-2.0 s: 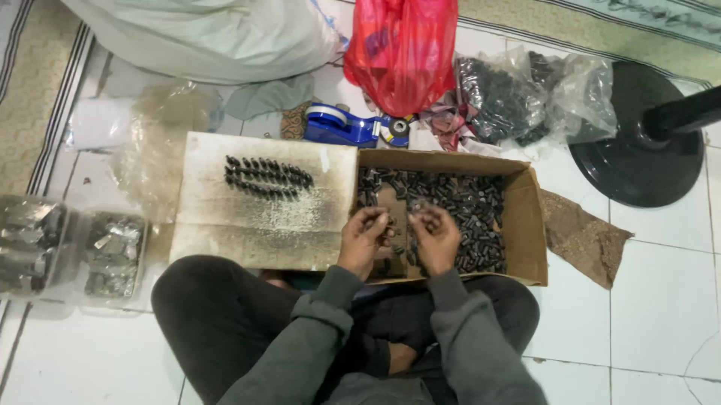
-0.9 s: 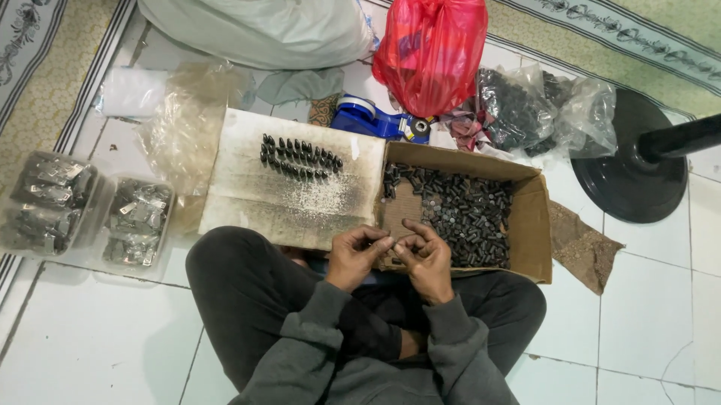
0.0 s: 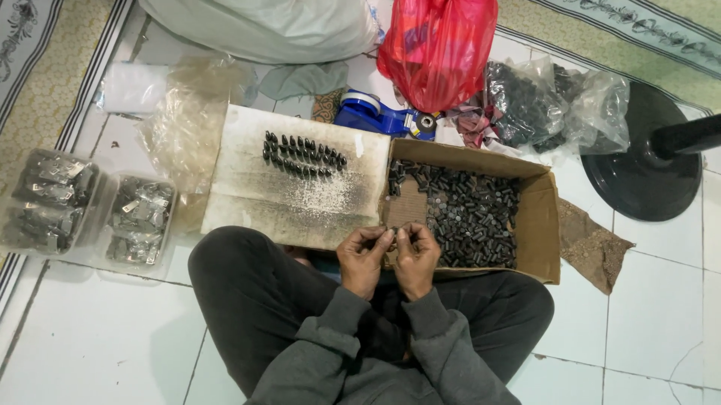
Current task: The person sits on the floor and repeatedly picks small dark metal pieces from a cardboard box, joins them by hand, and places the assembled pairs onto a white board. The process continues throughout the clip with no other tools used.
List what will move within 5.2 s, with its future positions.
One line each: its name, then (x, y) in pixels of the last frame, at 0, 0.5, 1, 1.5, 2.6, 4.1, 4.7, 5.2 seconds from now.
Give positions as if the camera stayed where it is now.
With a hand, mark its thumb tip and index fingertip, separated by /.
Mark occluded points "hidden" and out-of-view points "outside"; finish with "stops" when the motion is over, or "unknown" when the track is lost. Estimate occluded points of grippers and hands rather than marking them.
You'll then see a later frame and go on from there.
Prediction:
small dark metal piece: (395, 231) (391, 229) (385, 222) (356, 201) (343, 185) hidden hidden hidden
small metal clip: (391, 230) (387, 228) (376, 219) hidden hidden hidden hidden hidden
small dark metal piece: hidden hidden hidden hidden hidden (461, 194) (437, 230) (406, 245)
small metal clip: hidden hidden hidden hidden hidden hidden (411, 215) (390, 248)
left hand: (388, 231)/(383, 233) (385, 228)/(381, 232) (376, 219)/(371, 221) (351, 206)/(345, 208) (340, 202)/(334, 200) (411, 200)/(412, 197) (411, 223)/(408, 210) (393, 257)/(389, 242)
right hand: (404, 230)/(400, 232) (397, 227)/(393, 232) (399, 219)/(389, 222) (361, 200)/(362, 199) (352, 190)/(353, 178) (458, 198)/(459, 191) (435, 235)/(441, 230) (411, 247)/(414, 241)

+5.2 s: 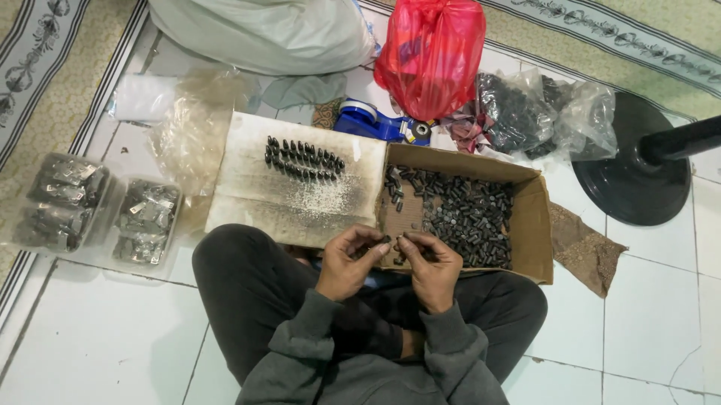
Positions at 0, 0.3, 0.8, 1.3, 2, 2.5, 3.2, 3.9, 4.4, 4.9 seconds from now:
small dark metal piece: (400, 237) (391, 239) (392, 247) (390, 235) (386, 233) (360, 208) (342, 180) (343, 180) (341, 179) hidden
left hand: (387, 248)/(383, 234) (385, 247)/(382, 239) (384, 247)/(388, 241) (386, 240)/(383, 230) (383, 236)/(382, 229) (353, 212)/(349, 213) (346, 205)/(350, 208) (349, 207)/(350, 210) (350, 209)/(351, 212) (406, 229)/(407, 225)
right hand: (404, 238)/(408, 234) (398, 243)/(398, 238) (393, 252)/(396, 251) (397, 239)/(394, 241) (390, 236)/(388, 240) (365, 206)/(365, 205) (353, 183)/(369, 165) (352, 184)/(360, 166) (352, 187)/(359, 167) (443, 203)/(445, 198)

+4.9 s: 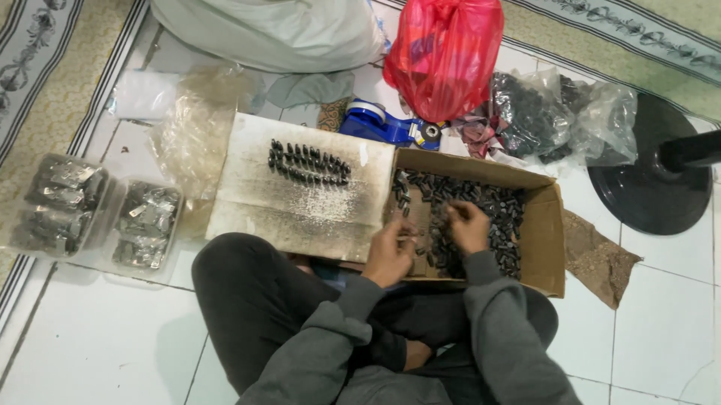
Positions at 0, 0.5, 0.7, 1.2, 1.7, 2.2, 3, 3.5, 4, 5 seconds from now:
small dark metal piece: hidden hidden hidden (450, 207) (445, 228) (411, 242) (401, 252) (399, 258) (399, 245) (387, 238)
small metal clip: hidden hidden hidden hidden (419, 222) (394, 242) (395, 250) (395, 257) (396, 245) hidden
left hand: (412, 237)/(414, 233) (409, 191)/(397, 197) (410, 212)/(401, 212) (428, 231)/(421, 234) (419, 227)/(419, 217) (399, 252)/(394, 238) (400, 260)/(391, 249) (397, 266)/(391, 251) (394, 252)/(389, 241) (386, 242)/(380, 236)
right hand: (451, 208)/(454, 202) (442, 201)/(445, 200) (438, 203)/(441, 201) (450, 208)/(459, 200) (445, 233)/(449, 227) (414, 246)/(417, 239) (404, 253)/(405, 250) (400, 265)/(402, 258) (406, 244)/(404, 248) (397, 238)/(396, 233)

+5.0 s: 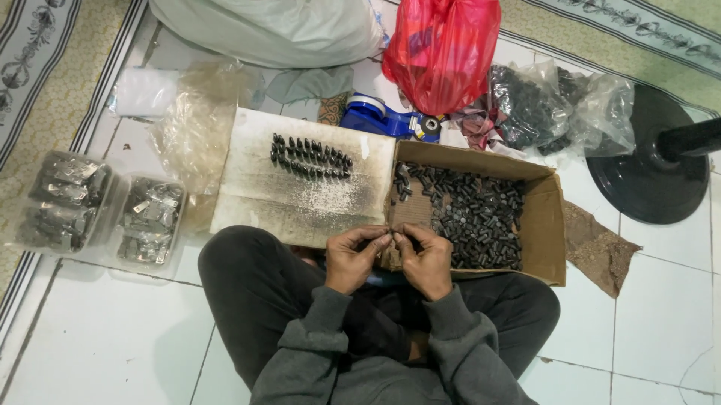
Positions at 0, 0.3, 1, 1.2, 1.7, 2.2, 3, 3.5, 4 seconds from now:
small dark metal piece: (392, 232) (353, 208) (276, 174) (277, 172) hidden hidden hidden hidden hidden
small dark metal piece: hidden hidden hidden hidden hidden hidden hidden (455, 200) (427, 222)
left hand: (391, 235)/(385, 229) (350, 210)/(346, 207) (260, 174)/(254, 174) (254, 169)/(250, 171) (256, 182)/(260, 182) (424, 242)/(427, 234) (408, 201)/(400, 189) (417, 198)/(410, 176) (402, 218)/(402, 206)
right hand: (401, 231)/(400, 226) (356, 215)/(359, 208) (288, 186)/(290, 175) (291, 186)/(294, 178) (296, 203)/(294, 194) (457, 216)/(460, 211) (446, 202)/(447, 203) (453, 198)/(455, 196) (429, 226)/(433, 225)

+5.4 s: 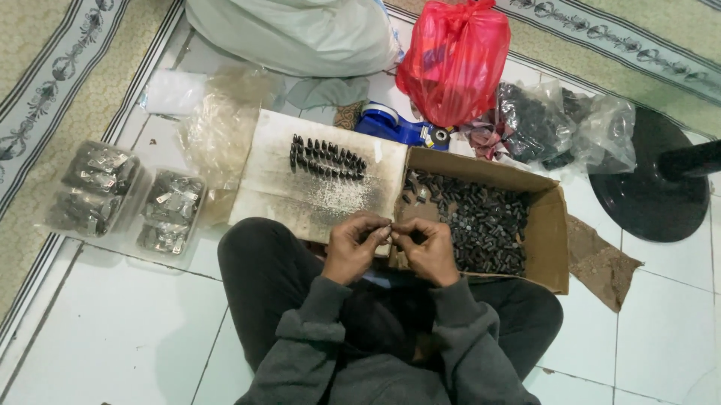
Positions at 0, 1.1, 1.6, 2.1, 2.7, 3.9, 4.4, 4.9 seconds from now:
small dark metal piece: (392, 230) (310, 186) (298, 171) (298, 171) hidden hidden hidden hidden
small dark metal piece: hidden hidden hidden hidden hidden hidden (441, 212) (410, 219)
small metal clip: hidden hidden hidden hidden hidden hidden (432, 210) (404, 219)
left hand: (386, 227)/(386, 221) (301, 192)/(289, 188) (265, 174)/(270, 175) (265, 174)/(272, 174) (385, 211)/(383, 203) (435, 207)/(428, 199) (428, 214)/(428, 207) (403, 224)/(400, 216)
right hand: (392, 234)/(392, 230) (318, 193)/(318, 179) (302, 188)/(302, 179) (297, 188)/(299, 180) (408, 196)/(410, 192) (452, 215)/(452, 211) (441, 215)/(445, 209) (417, 222)/(417, 219)

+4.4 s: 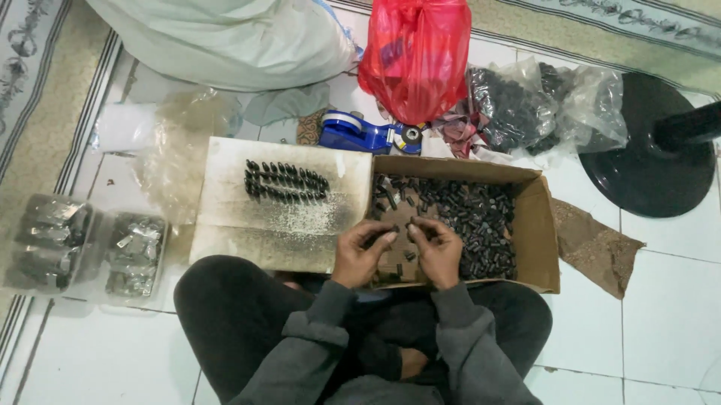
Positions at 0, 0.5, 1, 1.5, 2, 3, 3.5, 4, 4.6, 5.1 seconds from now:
small dark metal piece: (410, 224) (369, 243) (369, 256) (362, 242) (359, 245) (264, 212) (251, 199) hidden hidden hidden
small metal clip: (394, 228) (360, 246) (365, 255) (359, 242) hidden hidden hidden hidden hidden hidden
left hand: (391, 234)/(391, 225) (358, 252)/(356, 242) (360, 257)/(360, 250) (351, 250)/(349, 243) (349, 248)/(348, 242) (256, 229)/(253, 216) (250, 213)/(245, 206) (265, 226)/(259, 220) (411, 248)/(404, 241) (422, 209)/(409, 206)
right hand: (411, 227)/(414, 220) (377, 246)/(377, 241) (375, 259)/(373, 256) (373, 242)/(374, 246) (369, 243)/(368, 241) (269, 214)/(271, 209) (267, 212)/(260, 200) (280, 223)/(274, 213) (449, 220)/(453, 215) (433, 221)/(438, 217)

